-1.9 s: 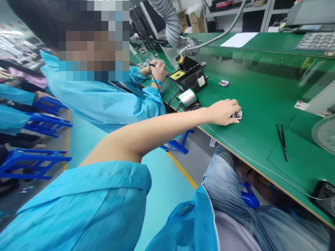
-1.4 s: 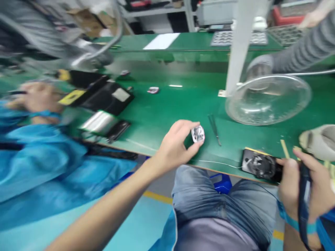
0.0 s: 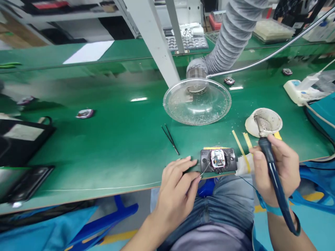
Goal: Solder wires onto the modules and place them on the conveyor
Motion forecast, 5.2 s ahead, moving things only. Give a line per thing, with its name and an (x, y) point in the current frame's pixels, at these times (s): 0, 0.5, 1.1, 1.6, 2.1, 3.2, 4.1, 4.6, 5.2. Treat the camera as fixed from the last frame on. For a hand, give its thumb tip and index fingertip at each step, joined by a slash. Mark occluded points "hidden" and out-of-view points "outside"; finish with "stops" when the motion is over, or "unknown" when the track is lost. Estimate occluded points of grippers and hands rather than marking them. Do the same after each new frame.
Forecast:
dark blue soldering iron: (270, 160) (245, 164) (256, 160) (246, 171) (245, 174) (253, 167) (233, 166) (238, 163) (237, 162)
black tweezers: (171, 139) (171, 139) (171, 139) (171, 139) (171, 139) (171, 139) (176, 143) (188, 150) (188, 156)
thin silver solder wire: (120, 187) (127, 176) (125, 181) (123, 166) (125, 165) (125, 183) stops
left hand: (193, 176)/(199, 176) (196, 168)/(206, 165) (215, 177)/(223, 171) (203, 165)/(210, 161) (203, 163)/(211, 160) (184, 158)/(193, 146) (173, 153)/(178, 153) (199, 152)/(202, 150) (199, 154)/(203, 152)
right hand: (251, 154)/(268, 137) (229, 165)/(239, 146) (254, 164)/(257, 148) (245, 173)/(243, 162) (242, 176)/(240, 168) (248, 166)/(249, 155) (220, 165)/(227, 142) (225, 167)/(233, 140) (227, 167)/(233, 142)

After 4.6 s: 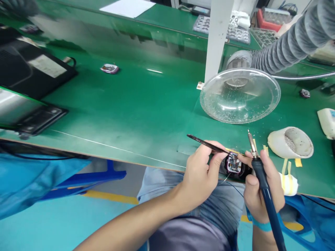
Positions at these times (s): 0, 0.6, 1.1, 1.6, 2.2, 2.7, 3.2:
dark blue soldering iron: (262, 178) (263, 177) (274, 191) (268, 192) (272, 191) (267, 191) (277, 189)
black tweezers: (209, 145) (207, 151) (208, 164) (209, 166) (209, 165) (213, 168) (214, 163)
left hand: (219, 151)/(225, 150) (219, 152)/(224, 152) (221, 158)/(229, 159) (221, 159)/(230, 161) (223, 159)/(232, 158) stops
right hand: (244, 176)/(263, 153) (247, 177)/(264, 155) (274, 195)/(265, 174) (265, 192)/(256, 178) (271, 190)/(261, 177) (261, 189)/(256, 177) (278, 191)/(272, 174)

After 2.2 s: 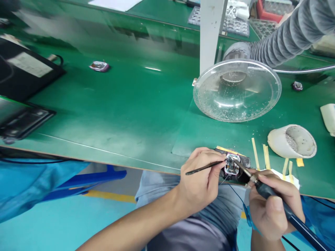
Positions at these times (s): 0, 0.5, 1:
right hand: (271, 194)/(260, 180) (260, 193)/(255, 179) (279, 196)/(272, 176)

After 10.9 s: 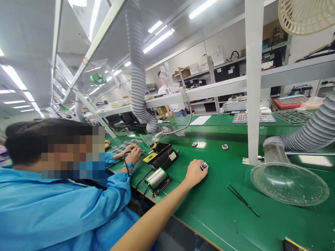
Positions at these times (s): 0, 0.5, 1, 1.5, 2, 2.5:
small square electronic module: (204, 166) (202, 179) (266, 229) outside stops
thin silver solder wire: (212, 234) (212, 234) (212, 234) (212, 234) (212, 234) (221, 242)
left hand: (205, 168)/(204, 165) (202, 183)/(203, 176) (262, 244)/(268, 215) outside outside outside

